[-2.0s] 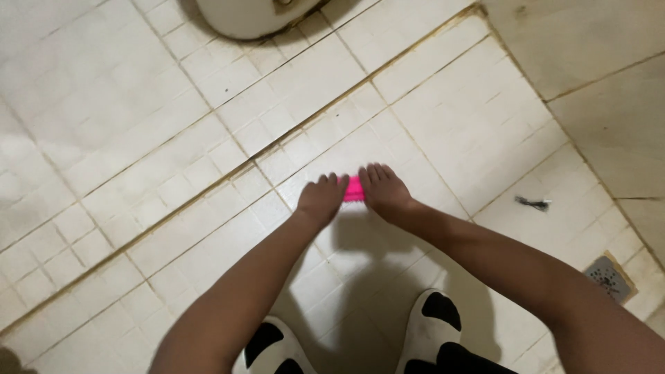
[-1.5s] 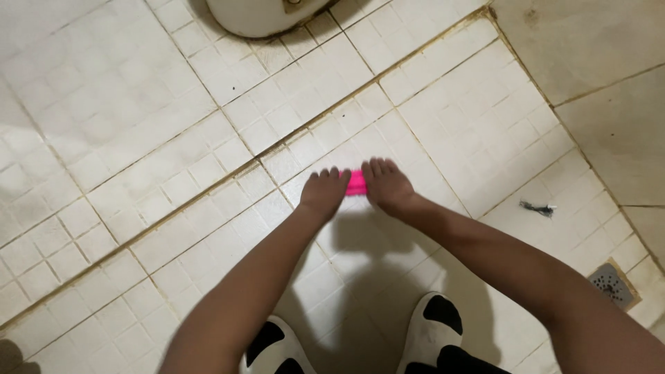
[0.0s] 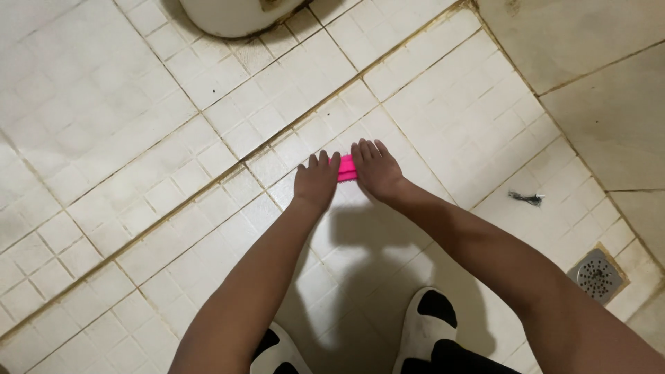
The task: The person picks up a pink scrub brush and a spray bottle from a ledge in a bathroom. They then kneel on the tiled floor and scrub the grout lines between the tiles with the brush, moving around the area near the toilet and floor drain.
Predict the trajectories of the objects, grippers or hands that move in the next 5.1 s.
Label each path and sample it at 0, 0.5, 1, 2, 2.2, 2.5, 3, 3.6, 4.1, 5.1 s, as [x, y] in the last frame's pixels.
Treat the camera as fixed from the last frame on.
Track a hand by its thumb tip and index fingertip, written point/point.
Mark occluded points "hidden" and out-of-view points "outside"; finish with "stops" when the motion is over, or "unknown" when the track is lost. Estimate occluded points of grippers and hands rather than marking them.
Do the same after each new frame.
pink scrub brush: [346, 167] [345, 171] [343, 179] [343, 186] [343, 167] [347, 190] [346, 184] [340, 186] [342, 181] [339, 189]
left hand: [330, 178]/[333, 154] [328, 182]/[334, 156] [324, 190]/[333, 163] [322, 196]/[334, 171] [323, 173]/[332, 149] [324, 197]/[335, 178] [324, 192]/[336, 173] [318, 196]/[328, 173] [324, 197]/[326, 175] [315, 203]/[329, 189]
right hand: [360, 173]/[357, 145] [359, 173]/[356, 146] [359, 181]/[353, 155] [361, 190]/[351, 164] [360, 179]/[351, 149] [362, 196]/[351, 169] [363, 194]/[349, 166] [357, 195]/[343, 163] [361, 187]/[345, 157] [375, 197]/[358, 188]

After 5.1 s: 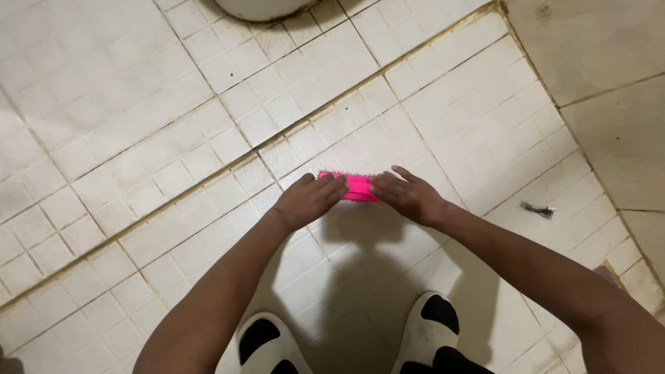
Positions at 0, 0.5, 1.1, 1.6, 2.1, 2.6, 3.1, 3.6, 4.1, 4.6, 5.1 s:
pink scrub brush: [353, 187] [353, 165] [355, 161] [358, 171] [360, 179] [361, 188] [362, 187] [363, 191] [364, 182] stops
left hand: [329, 200]/[344, 187] [332, 187]/[346, 165] [337, 180]/[346, 160] [334, 186]/[359, 165] [337, 194]/[362, 174] [339, 202]/[366, 182] [337, 201]/[365, 184] [337, 205]/[362, 187] [342, 198]/[362, 175] [343, 200]/[363, 178] [340, 200]/[361, 181]
right hand: [388, 198]/[372, 188] [382, 170]/[375, 159] [370, 174]/[365, 158] [383, 175]/[373, 162] [386, 181]/[378, 172] [387, 192]/[380, 182] stops

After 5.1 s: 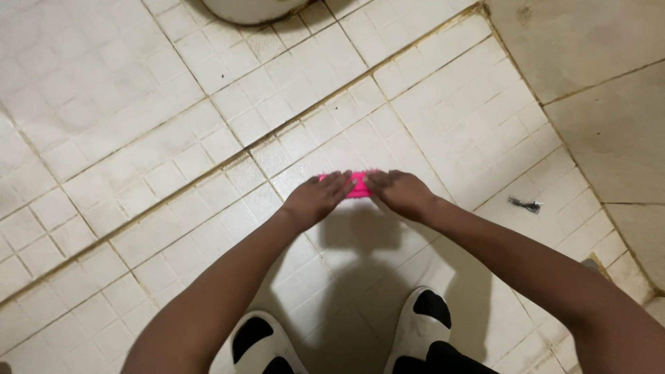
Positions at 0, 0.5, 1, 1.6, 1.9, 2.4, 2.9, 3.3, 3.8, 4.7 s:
pink scrub brush: [354, 184] [355, 181] [356, 180] [360, 187] [360, 166] [360, 162] [357, 168] [359, 185] [363, 184] [363, 179]
left hand: [331, 199]/[351, 180] [333, 195]/[352, 175] [333, 194]/[352, 172] [340, 202]/[358, 182] [341, 178]/[357, 156] [341, 175]/[357, 152] [338, 183]/[355, 159] [340, 202]/[358, 180] [345, 199]/[362, 176] [345, 194]/[361, 172]
right hand: [381, 193]/[370, 179] [378, 188]/[370, 176] [377, 187]/[370, 174] [383, 196]/[375, 182] [383, 175]/[372, 160] [383, 172]/[373, 158] [383, 176]/[371, 163] [383, 192]/[373, 180] [388, 191]/[377, 178] [386, 185]/[377, 173]

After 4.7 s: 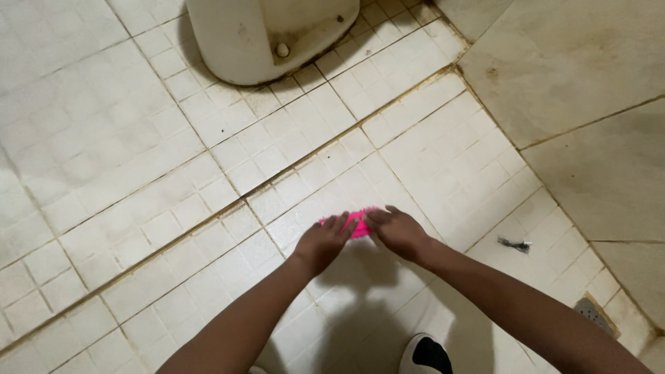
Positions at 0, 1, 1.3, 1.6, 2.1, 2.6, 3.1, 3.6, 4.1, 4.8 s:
pink scrub brush: [354, 224] [358, 226] [355, 216] [353, 230] [352, 226] [352, 224] [352, 222] [349, 218] [351, 215] [363, 207]
left hand: [338, 240]/[352, 218] [343, 241]/[357, 219] [338, 231]/[355, 207] [337, 245]/[355, 223] [334, 241]/[351, 217] [335, 241]/[351, 217] [334, 237]/[352, 215] [331, 235]/[349, 211] [330, 234]/[353, 207] [344, 220]/[364, 198]
right hand: [377, 230]/[368, 218] [379, 232]/[371, 220] [378, 221]/[370, 209] [376, 238]/[369, 225] [375, 233]/[365, 220] [374, 233]/[365, 221] [375, 229]/[366, 218] [371, 225]/[362, 212] [372, 223]/[366, 210] [383, 214]/[375, 200]

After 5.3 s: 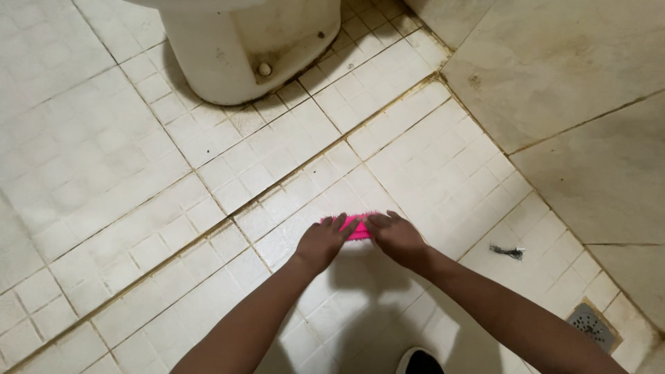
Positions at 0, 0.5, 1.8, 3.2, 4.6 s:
pink scrub brush: [354, 228] [342, 237] [339, 227] [337, 242] [338, 220]
left hand: [334, 240]/[356, 218] [323, 251]/[343, 228] [321, 240]/[337, 217] [319, 258]/[337, 234] [320, 232]/[336, 208]
right hand: [376, 234]/[367, 219] [364, 242]/[357, 232] [359, 232]/[351, 219] [358, 246]/[348, 232] [358, 224]/[350, 210]

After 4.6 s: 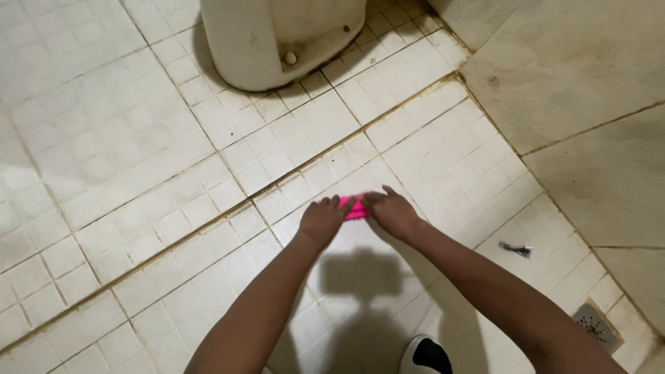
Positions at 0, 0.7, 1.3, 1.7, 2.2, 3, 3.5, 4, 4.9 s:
pink scrub brush: [352, 208] [351, 217] [351, 225] [353, 213] [353, 213] [353, 227] [352, 224] [352, 227] [354, 218]
left hand: [334, 218]/[351, 196] [333, 229]/[351, 207] [334, 236]/[352, 214] [337, 225]/[352, 203] [335, 228]/[351, 203] [334, 241]/[354, 218] [335, 236]/[353, 213] [335, 238]/[354, 215] [336, 232]/[353, 209]
right hand: [371, 213]/[364, 199] [372, 221]/[363, 208] [372, 231]/[363, 217] [374, 218]/[363, 203] [372, 220]/[362, 204] [375, 235]/[364, 221] [374, 230]/[364, 215] [374, 232]/[365, 220] [376, 224]/[365, 210]

